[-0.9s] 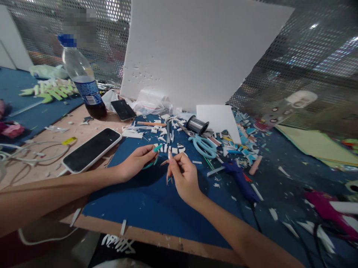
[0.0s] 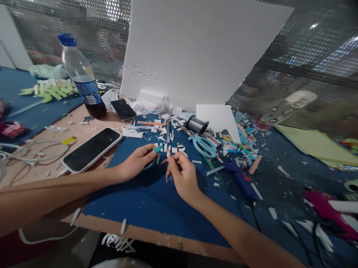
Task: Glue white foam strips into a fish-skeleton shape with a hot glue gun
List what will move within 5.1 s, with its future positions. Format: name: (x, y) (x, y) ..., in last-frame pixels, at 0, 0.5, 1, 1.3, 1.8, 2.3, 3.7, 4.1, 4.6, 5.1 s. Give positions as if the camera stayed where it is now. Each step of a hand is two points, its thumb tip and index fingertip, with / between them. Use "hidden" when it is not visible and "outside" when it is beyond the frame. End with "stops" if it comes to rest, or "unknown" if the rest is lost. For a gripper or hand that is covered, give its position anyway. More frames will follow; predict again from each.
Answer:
left hand: (160, 149)/(156, 157) (161, 152)/(152, 160) (153, 151)/(147, 158) (156, 151)/(149, 159) (152, 159)/(152, 160) (157, 158)/(151, 163) (161, 152)/(156, 161) stops
right hand: (169, 156)/(171, 167) (167, 157)/(169, 167) (166, 155)/(164, 167) (166, 156)/(165, 168) (175, 152)/(171, 163) (175, 152)/(171, 164) (168, 161)/(166, 173) stops

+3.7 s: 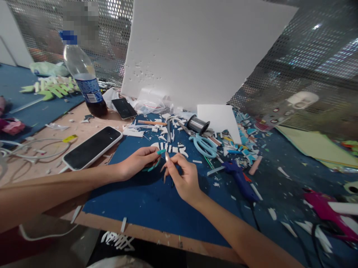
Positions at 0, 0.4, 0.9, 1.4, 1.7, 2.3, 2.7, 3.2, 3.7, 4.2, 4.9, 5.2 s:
clear plastic bag: (158, 104) (158, 104) (158, 104) (158, 104) (158, 104) (158, 104) (158, 104) (158, 104) (158, 104) (160, 106) (178, 118) (179, 118)
left hand: (162, 152)/(157, 161) (162, 152)/(157, 160) (162, 152)/(157, 160) (161, 153)/(156, 160) (162, 154)/(155, 160) (155, 157)/(152, 162) (156, 155)/(152, 161) (156, 154)/(154, 161) (155, 121)/(152, 115) (164, 105)/(167, 94) (164, 120)/(168, 122) (167, 119)/(172, 121)
right hand: (169, 160)/(167, 172) (169, 160)/(167, 172) (168, 160)/(167, 172) (167, 159)/(167, 172) (166, 159)/(167, 171) (162, 160)/(162, 173) (161, 159)/(160, 172) (163, 157)/(164, 169) (167, 155)/(167, 165) stops

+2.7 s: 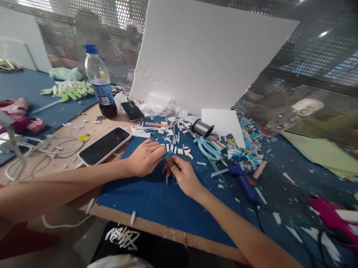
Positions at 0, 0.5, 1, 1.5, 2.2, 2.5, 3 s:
clear plastic bag: (163, 109) (163, 109) (163, 109) (168, 110) (184, 121) stops
small white foam piece: (169, 159) (171, 156) (175, 152) (176, 153) stops
left hand: (164, 155)/(160, 161) (164, 155)/(161, 161) (162, 123)/(159, 118) (170, 109)/(174, 99) (170, 123)/(174, 125) (173, 122)/(178, 124) (171, 124)/(175, 126)
right hand: (168, 160)/(167, 171) (171, 157)/(170, 168) (174, 155)/(173, 165) stops

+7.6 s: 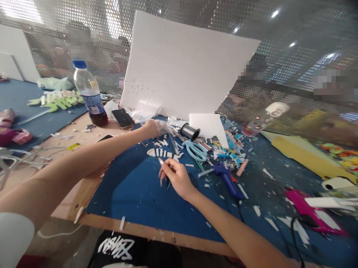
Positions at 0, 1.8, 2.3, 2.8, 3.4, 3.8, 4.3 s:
small white foam piece: (161, 160) (163, 161) (162, 161) (167, 158) (172, 153) stops
left hand: (163, 131)/(163, 128) (157, 127)/(161, 126) (150, 120)/(152, 123) (151, 116)/(152, 119) (158, 163)/(155, 164) (163, 173)/(153, 166) (155, 157)/(152, 163)
right hand: (161, 162)/(162, 173) (163, 161)/(164, 172) (162, 161)/(164, 172) (166, 158)/(168, 168) (172, 153)/(171, 163) stops

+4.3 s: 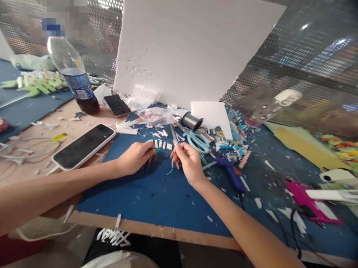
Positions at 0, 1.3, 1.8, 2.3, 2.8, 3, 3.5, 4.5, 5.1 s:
small white foam piece: (176, 144) (165, 149) (173, 144) (170, 147) (167, 148) (166, 148) (165, 149) (165, 148) (169, 145)
left hand: (155, 149)/(150, 156) (159, 141)/(151, 154) (157, 149)/(148, 158) (160, 146)/(153, 159) (159, 143)/(156, 157) (159, 144)/(157, 157) (160, 144)/(157, 158) (164, 145)/(159, 157) (163, 145)/(157, 155)
right hand: (176, 144)/(175, 155) (166, 150)/(165, 161) (174, 145)/(172, 157) (170, 148)/(169, 160) (168, 150)/(167, 163) (167, 152)/(167, 162) (166, 152)/(166, 162) (164, 151)/(164, 159) (168, 147)/(168, 155)

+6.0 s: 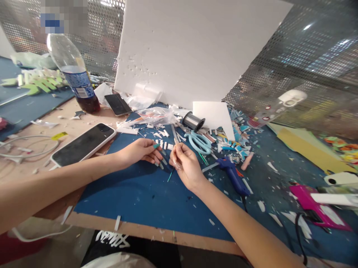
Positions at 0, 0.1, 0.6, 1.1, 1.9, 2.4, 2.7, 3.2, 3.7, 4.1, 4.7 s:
small white foam piece: (176, 144) (176, 144) (171, 147) (170, 148) (165, 150) stops
left hand: (160, 146)/(161, 149) (161, 145)/(160, 148) (162, 144)/(156, 150) (158, 138)/(154, 151) (158, 139)/(153, 154) (158, 139)/(153, 154) (159, 138)/(154, 153) stops
right hand: (175, 143)/(176, 154) (175, 144)/(176, 155) (171, 149)/(171, 159) (170, 150)/(168, 161) (165, 153)/(166, 162) stops

